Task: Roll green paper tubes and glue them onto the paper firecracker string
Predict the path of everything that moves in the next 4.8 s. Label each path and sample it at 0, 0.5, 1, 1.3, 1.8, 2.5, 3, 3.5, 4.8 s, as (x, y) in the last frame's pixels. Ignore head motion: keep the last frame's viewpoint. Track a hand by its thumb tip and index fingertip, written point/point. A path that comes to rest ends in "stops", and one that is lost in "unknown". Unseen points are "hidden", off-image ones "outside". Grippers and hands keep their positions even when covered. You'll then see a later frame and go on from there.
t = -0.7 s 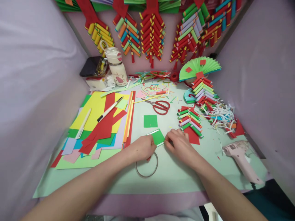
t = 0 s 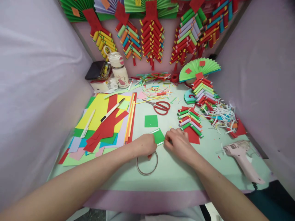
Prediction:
red-handled scissors: (158, 106) (158, 106) (158, 106) (158, 106) (158, 106) (165, 112) (179, 156) stops
left hand: (153, 147)/(156, 152) (154, 149)/(155, 153) (155, 146)/(155, 149) (151, 147)/(149, 150) (148, 147)/(147, 150) (147, 150)/(146, 151) (148, 150)/(148, 152) (150, 149)/(151, 151) (151, 149)/(152, 152)
right hand: (168, 139)/(169, 143) (171, 135)/(172, 137) (168, 151)/(161, 145) (168, 153)/(158, 145) (166, 154)/(156, 148) (168, 113)/(171, 113) (186, 165)/(183, 154) (183, 159)/(180, 152) (183, 158)/(181, 154)

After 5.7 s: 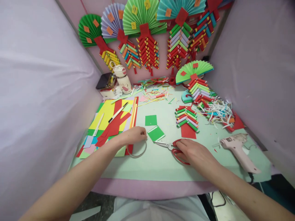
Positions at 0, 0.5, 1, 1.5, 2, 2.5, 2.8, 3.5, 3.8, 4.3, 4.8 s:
thin roll of double-sided tape: (137, 146) (146, 144) (137, 144) (135, 140) (135, 139) (134, 138) (136, 139) (142, 146) (140, 141) stops
red-handled scissors: (174, 149) (178, 152) (155, 108) stops
left hand: (147, 137)/(145, 139) (154, 131)/(152, 133) (140, 129)/(141, 132) (137, 126)/(138, 128) (136, 126)/(136, 127) (135, 125)/(135, 126) (137, 126)/(137, 127) (149, 135)/(148, 136) (146, 128)/(145, 134) stops
right hand: (178, 150)/(176, 148) (182, 153)/(180, 151) (156, 108)/(156, 108) (151, 148)/(154, 138) (156, 142)/(154, 143) (155, 128)/(157, 131) (155, 128)/(155, 125) (150, 133)/(152, 137) (156, 128)/(156, 131) (158, 129)/(159, 133) (158, 129)/(160, 132)

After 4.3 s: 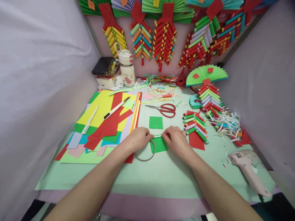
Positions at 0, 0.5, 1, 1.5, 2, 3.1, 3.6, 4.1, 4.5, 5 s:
red-handled scissors: (163, 109) (163, 109) (163, 109) (163, 109) (163, 109) (161, 109) (172, 127) (172, 151) (170, 151) (168, 150)
left hand: (153, 135)/(148, 141) (152, 135)/(148, 141) (152, 135)/(148, 139) (152, 135)/(148, 139) (152, 132)/(148, 139) (145, 136)/(146, 139) (145, 136)/(145, 139) (147, 136)/(146, 139) stops
right hand: (165, 134)/(165, 139) (165, 134)/(166, 138) (165, 135)/(166, 139) (169, 133)/(168, 136) (164, 143)/(159, 142) (170, 113)/(168, 111) (173, 130)/(173, 127) (176, 157)/(171, 147) (173, 155)/(169, 148) (170, 153)/(168, 149)

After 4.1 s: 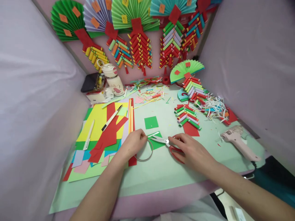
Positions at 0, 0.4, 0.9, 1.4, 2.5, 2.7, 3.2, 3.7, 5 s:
green paper square: (156, 141) (156, 141) (156, 140) (156, 141) (154, 148) (154, 148) (156, 148) (155, 148) (151, 125)
thin roll of double-sided tape: (143, 150) (143, 149) (143, 149) (143, 150) (144, 159) (141, 155) (141, 165) (143, 161) (144, 164)
red-handled scissors: (170, 145) (168, 145) (166, 144) (166, 144) (153, 108) stops
left hand: (145, 137)/(144, 140) (146, 136)/(145, 140) (146, 136)/(145, 140) (146, 137)/(145, 140) (153, 146)/(151, 147) (147, 139)/(146, 141) (152, 151)/(149, 152) (154, 150)/(150, 152) (153, 149)/(152, 150)
right hand: (175, 149)/(168, 141) (171, 148)/(167, 142) (169, 147)/(166, 144) (169, 147)/(167, 145) (155, 109)/(155, 108) (153, 115)/(152, 114) (157, 140)/(152, 143) (154, 143)/(152, 143) (153, 126)/(156, 126)

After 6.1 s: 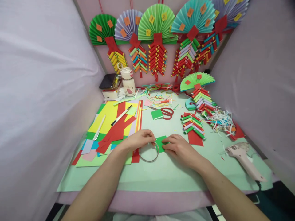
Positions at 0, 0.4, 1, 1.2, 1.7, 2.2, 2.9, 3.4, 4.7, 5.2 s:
thin roll of double-sided tape: (148, 151) (154, 153) (153, 149) (151, 149) (152, 149) (152, 149) (149, 147) (147, 144) (144, 145) (145, 147)
right hand: (165, 149)/(162, 150) (163, 139)/(163, 144) (168, 135)/(168, 138) (168, 136)/(168, 139) (167, 135)/(167, 139) (167, 135)/(168, 137) (167, 136)/(168, 139) (169, 137)/(170, 140) (169, 139)/(169, 143) (167, 137)/(168, 141)

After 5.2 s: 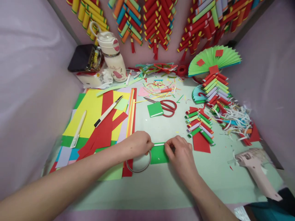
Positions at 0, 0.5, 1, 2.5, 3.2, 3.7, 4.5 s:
green paper square: (159, 153) (159, 153) (159, 153) (155, 156) (155, 155) (163, 155) (166, 157)
thin roll of double-sided tape: (138, 160) (139, 159) (139, 158) (134, 157) (132, 158) (139, 168) (141, 170)
red-handled scissors: (164, 106) (164, 106) (164, 106) (164, 106) (164, 106) (164, 106) (185, 119)
left hand: (153, 144)/(147, 153) (150, 144)/(146, 152) (150, 144)/(148, 151) (148, 145)/(143, 148) (145, 146)/(144, 146) (147, 150)/(148, 151) (150, 152)/(151, 154)
right hand: (168, 144)/(168, 148) (167, 143)/(168, 148) (170, 143)/(172, 148) (164, 157)/(157, 147) (162, 157)/(152, 146) (172, 132)/(162, 127) (196, 130)/(194, 125)

